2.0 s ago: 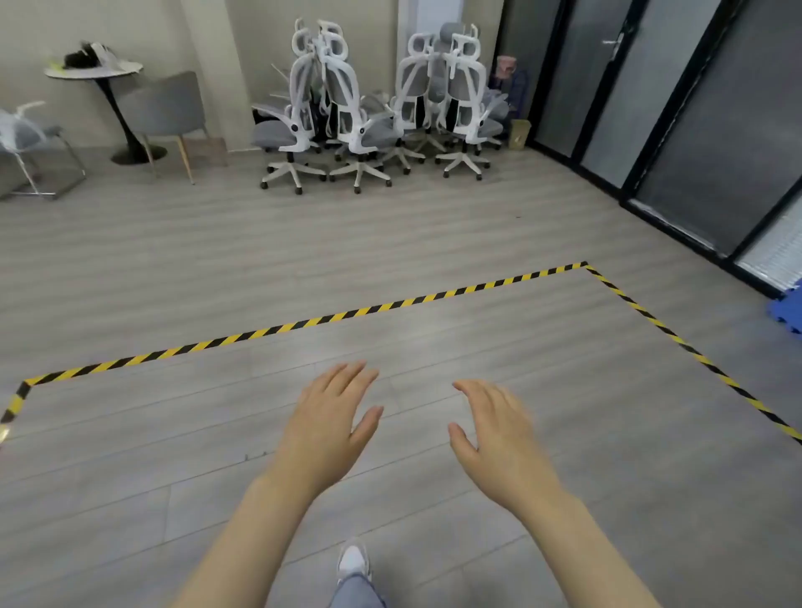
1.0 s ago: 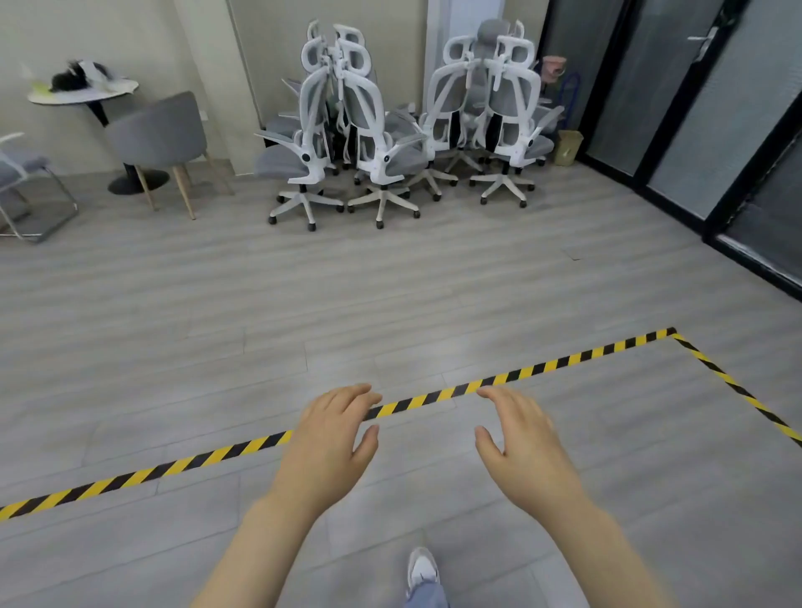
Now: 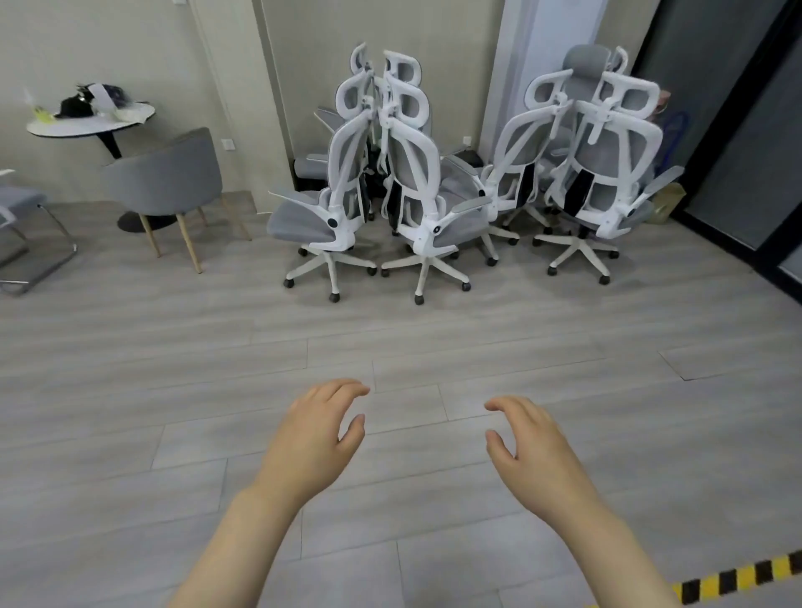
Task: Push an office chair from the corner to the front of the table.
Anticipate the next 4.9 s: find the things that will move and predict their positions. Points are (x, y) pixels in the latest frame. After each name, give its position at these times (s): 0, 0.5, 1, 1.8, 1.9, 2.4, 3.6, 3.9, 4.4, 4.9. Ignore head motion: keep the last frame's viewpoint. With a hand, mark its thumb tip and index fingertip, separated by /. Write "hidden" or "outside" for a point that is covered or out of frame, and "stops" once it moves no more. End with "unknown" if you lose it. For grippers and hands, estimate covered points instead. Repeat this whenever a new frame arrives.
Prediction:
white and grey office chair: (330, 203) (330, 203) (330, 203) (330, 203) (330, 203) (339, 202) (316, 244) (308, 269) (295, 324) (303, 412)
left hand: (360, 416)/(367, 394) (394, 229)/(395, 229) (376, 172)/(378, 175) (358, 88)/(357, 85) (357, 81)/(355, 77) (354, 82)/(347, 83) (316, 109)/(303, 114) (312, 124)/(299, 130) (312, 153)/(297, 162) (320, 204)/(307, 210)
right hand: (493, 431)/(486, 405) (467, 242)/(464, 233) (429, 177)/(426, 172) (385, 84)/(381, 81) (379, 72)/(374, 69) (365, 82)/(354, 79) (322, 106)/(315, 106) (314, 118)/(308, 118) (304, 149)/(297, 152) (290, 189)/(285, 201)

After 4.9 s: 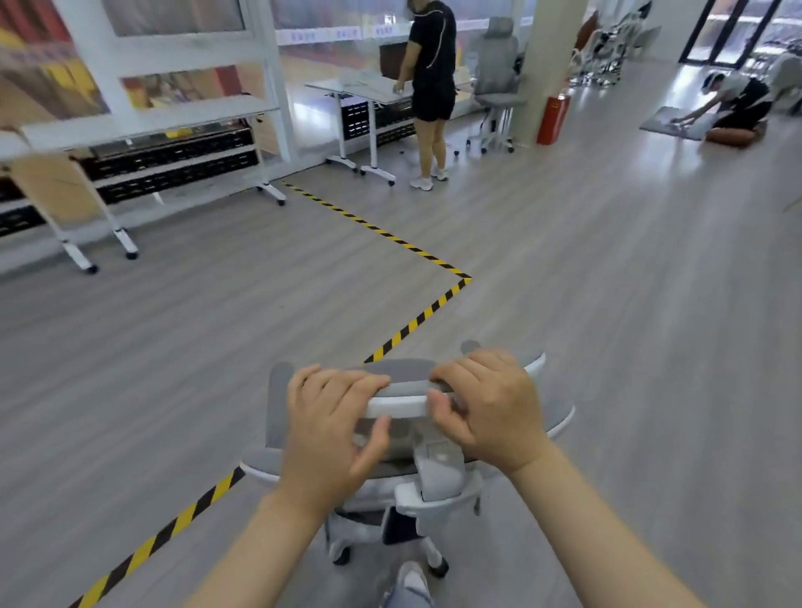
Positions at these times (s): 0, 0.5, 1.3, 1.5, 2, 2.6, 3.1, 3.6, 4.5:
white and grey office chair: (395, 461) (310, 408) (231, 337) (226, 320) (227, 260) (243, 217) (256, 189) (268, 173) (291, 194)
left hand: (382, 408)/(386, 383) (279, 296)/(276, 271) (172, 197)/(163, 177) (162, 178)/(154, 160) (156, 130)/(151, 122) (176, 94)/(176, 93) (194, 72)/(197, 72) (217, 62)/(219, 64) (228, 68)/(231, 63)
right hand: (438, 378)/(443, 382) (332, 251)/(325, 260) (207, 164)/(206, 174) (197, 150)/(195, 158) (192, 119)/(189, 120) (202, 95)/(206, 91) (217, 76)/(222, 73) (237, 68)/(240, 65) (246, 72)/(248, 65)

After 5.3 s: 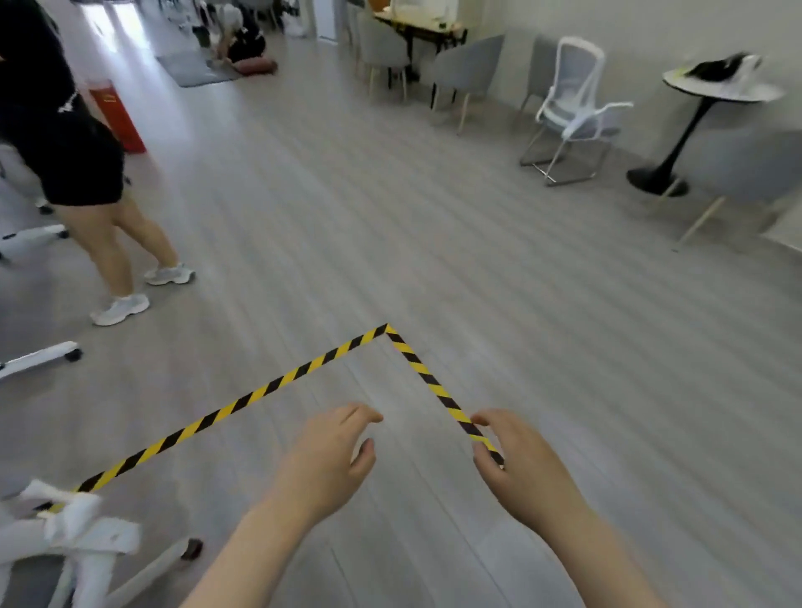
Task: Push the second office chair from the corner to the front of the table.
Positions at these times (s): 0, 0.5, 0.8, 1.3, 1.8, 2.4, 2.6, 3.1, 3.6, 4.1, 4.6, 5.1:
left hand: (372, 435)/(383, 417) (659, 359)/(659, 359) (762, 296)/(757, 304) outside outside outside outside outside outside outside outside outside
right hand: (475, 438)/(466, 413) (770, 423)/(763, 404) outside outside outside outside outside outside outside outside outside outside

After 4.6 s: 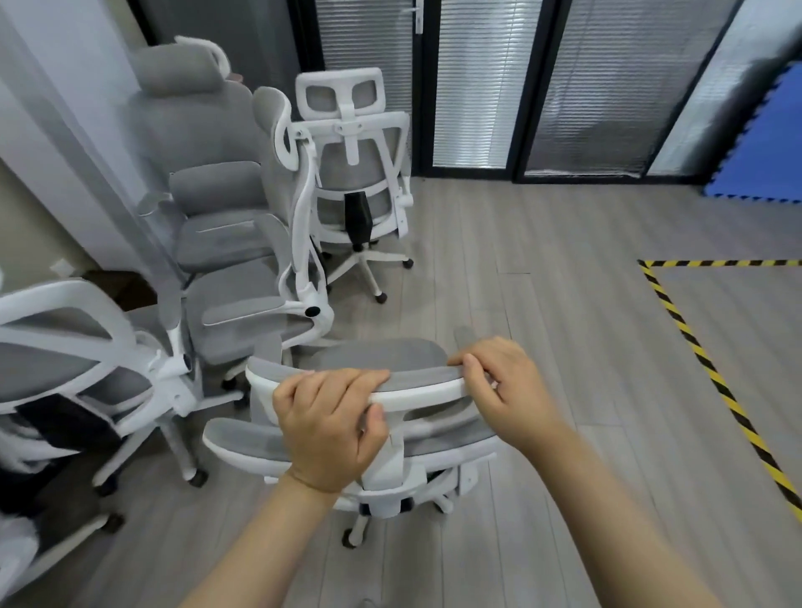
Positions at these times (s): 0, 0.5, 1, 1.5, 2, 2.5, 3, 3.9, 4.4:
white and grey office chair: (382, 439) (492, 471) (659, 526) outside outside outside outside hidden hidden
left hand: (371, 386)/(382, 366) (575, 438)/(573, 420) outside outside outside outside unknown
right hand: (469, 354)/(451, 370) (703, 442)/(664, 450) outside outside outside unknown

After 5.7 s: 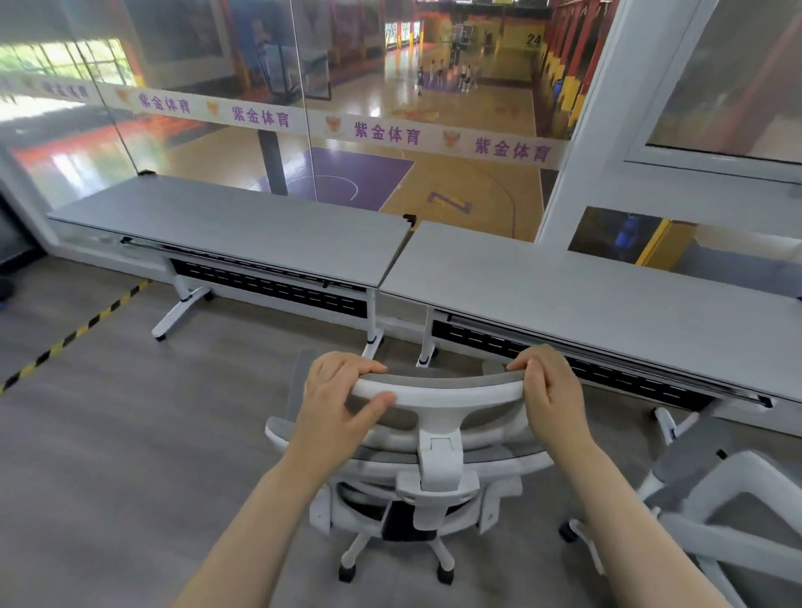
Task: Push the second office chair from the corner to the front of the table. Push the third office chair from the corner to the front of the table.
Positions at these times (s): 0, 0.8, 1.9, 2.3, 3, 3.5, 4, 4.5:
white and grey office chair: (420, 466) (442, 413) stops
left hand: (392, 391)/(386, 372) outside unknown
right hand: (534, 363)/(513, 372) (109, 534)/(101, 528) unknown

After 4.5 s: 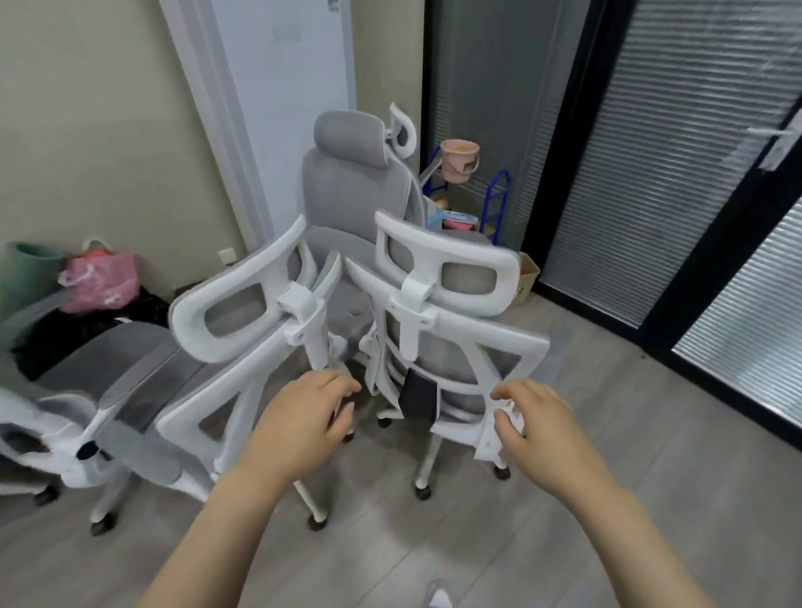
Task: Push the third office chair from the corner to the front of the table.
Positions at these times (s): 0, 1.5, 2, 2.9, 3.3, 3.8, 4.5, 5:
white and grey office chair: (445, 364) (474, 385) (538, 420) outside outside outside hidden hidden
left hand: (352, 403)/(360, 388) (489, 248)/(501, 253) (595, 286)/(605, 292) outside outside unknown
right hand: (498, 412)/(489, 400) (546, 267)/(535, 276) (668, 319)/(649, 328) outside unknown

